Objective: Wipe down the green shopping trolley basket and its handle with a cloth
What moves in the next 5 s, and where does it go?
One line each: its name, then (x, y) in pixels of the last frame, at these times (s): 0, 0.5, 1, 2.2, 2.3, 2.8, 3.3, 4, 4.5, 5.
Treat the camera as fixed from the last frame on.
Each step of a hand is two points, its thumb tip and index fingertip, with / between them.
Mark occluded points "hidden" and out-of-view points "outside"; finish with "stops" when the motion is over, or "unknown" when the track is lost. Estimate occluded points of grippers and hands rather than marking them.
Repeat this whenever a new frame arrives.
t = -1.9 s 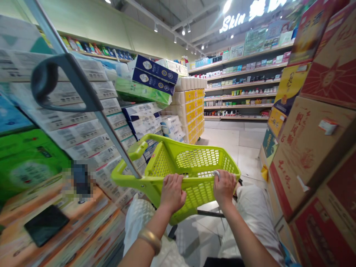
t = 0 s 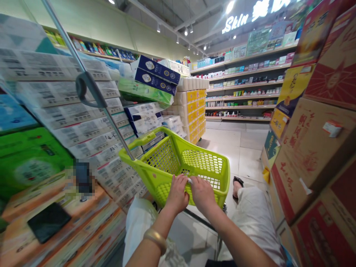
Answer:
green shopping trolley: (179, 169) (180, 169) (181, 169) (192, 164) (193, 164) (196, 163) stops
small white cloth: (190, 181) (193, 182) (201, 185) (207, 194) (202, 197) (203, 193) (208, 192) (203, 196) (201, 197) (204, 196)
left hand: (184, 195)/(191, 181) (185, 194)/(191, 181) (186, 194)/(191, 182) (188, 180)/(191, 171) (188, 186)/(193, 173) (196, 199)/(193, 185) (196, 201)/(194, 187) (196, 202)/(194, 188) stops
right hand: (194, 183)/(191, 182) (197, 184)/(194, 183) (203, 187)/(200, 184) (212, 198)/(205, 190) (207, 200)/(200, 192) (209, 194)/(202, 189) (211, 194)/(206, 189) (209, 198)/(202, 192) (208, 199)/(202, 193) (211, 198)/(205, 192)

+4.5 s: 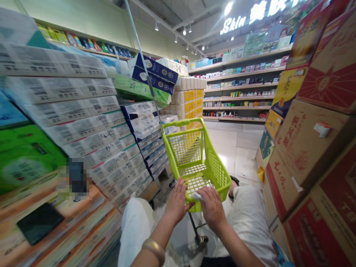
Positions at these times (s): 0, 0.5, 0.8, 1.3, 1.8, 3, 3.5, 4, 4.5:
small white cloth: (197, 196) (200, 195) (204, 194) (204, 193) (211, 191) (195, 199) (200, 197) (203, 196) (213, 190)
right hand: (205, 198)/(198, 192) (207, 197)/(201, 191) (207, 197)/(202, 191) (208, 196)/(203, 190) (212, 194)/(208, 188) (202, 200)/(196, 195) (206, 198)/(201, 194) (207, 198)/(202, 193) (215, 195)/(211, 189)

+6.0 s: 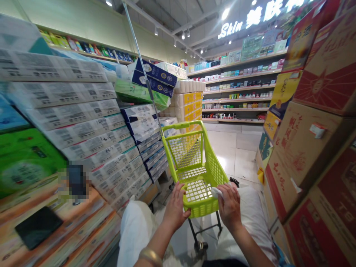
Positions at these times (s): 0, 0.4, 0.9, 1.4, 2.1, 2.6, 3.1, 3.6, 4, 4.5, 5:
small white cloth: (216, 191) (206, 197) (199, 201) (196, 204) (216, 190) (214, 192) (211, 193) (206, 196) (196, 203) stops
right hand: (219, 195)/(215, 189) (212, 200)/(206, 193) (207, 203)/(201, 196) (205, 205)/(198, 199) (218, 194)/(214, 187) (217, 196)/(212, 189) (215, 197)/(210, 189) (212, 199)/(206, 193) (203, 203)/(197, 197) stops

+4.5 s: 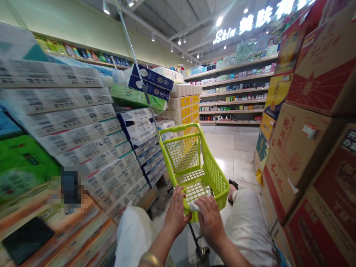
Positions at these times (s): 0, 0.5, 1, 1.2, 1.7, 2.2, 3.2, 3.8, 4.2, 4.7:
green shopping trolley: (192, 168) (192, 168) (192, 169) (193, 169) (191, 171) (186, 174) (183, 177) stops
small white cloth: (194, 207) (195, 206) (200, 202) (198, 203) (210, 199) (189, 219) (196, 193) (192, 213) (196, 195) (196, 199)
left hand: (186, 212)/(187, 198) (187, 213)/(188, 198) (188, 213)/(188, 199) (187, 213)/(188, 199) (181, 215)/(183, 200) (161, 217)/(166, 194) (185, 228)/(188, 216) (183, 229)/(185, 220) stops
right hand: (203, 208)/(197, 201) (202, 207)/(196, 201) (205, 203)/(201, 198) (204, 205)/(199, 200) (213, 200)/(210, 197) (196, 218)/(189, 215) (198, 199)/(195, 196) (195, 213)/(189, 212) (196, 198)/(193, 200) (194, 202)/(191, 203)

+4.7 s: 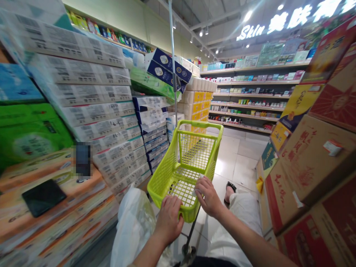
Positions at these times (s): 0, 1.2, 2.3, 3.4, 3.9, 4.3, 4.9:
small white cloth: (199, 192) (190, 209) (194, 200) (196, 187) (198, 188) (195, 190) (202, 182)
left hand: (179, 216)/(183, 209) (180, 217)/(182, 211) (180, 217)/(182, 211) (179, 218)/(181, 212) (180, 219)/(182, 213) (174, 209)/(171, 213) (182, 210)/(183, 206)
right hand: (196, 194)/(193, 195) (191, 208)/(188, 208) (194, 200)/(191, 200) (197, 190)/(194, 189) (199, 189)/(196, 189) (196, 190)/(192, 190) (201, 183)/(197, 182)

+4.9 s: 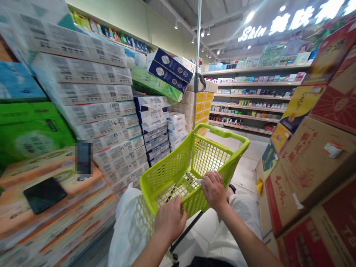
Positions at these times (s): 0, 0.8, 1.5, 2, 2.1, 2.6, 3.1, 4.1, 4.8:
small white cloth: (201, 182) (188, 194) (203, 178) (200, 182) (198, 183) (198, 182) (195, 183) (190, 188) (184, 196)
right hand: (201, 183)/(197, 182) (191, 194)/(188, 191) (202, 182)/(198, 179) (201, 185)/(197, 182) (198, 188)/(194, 184) (198, 186)/(193, 184) (196, 186)/(192, 184) (194, 189)/(189, 187) (188, 196)/(183, 193)

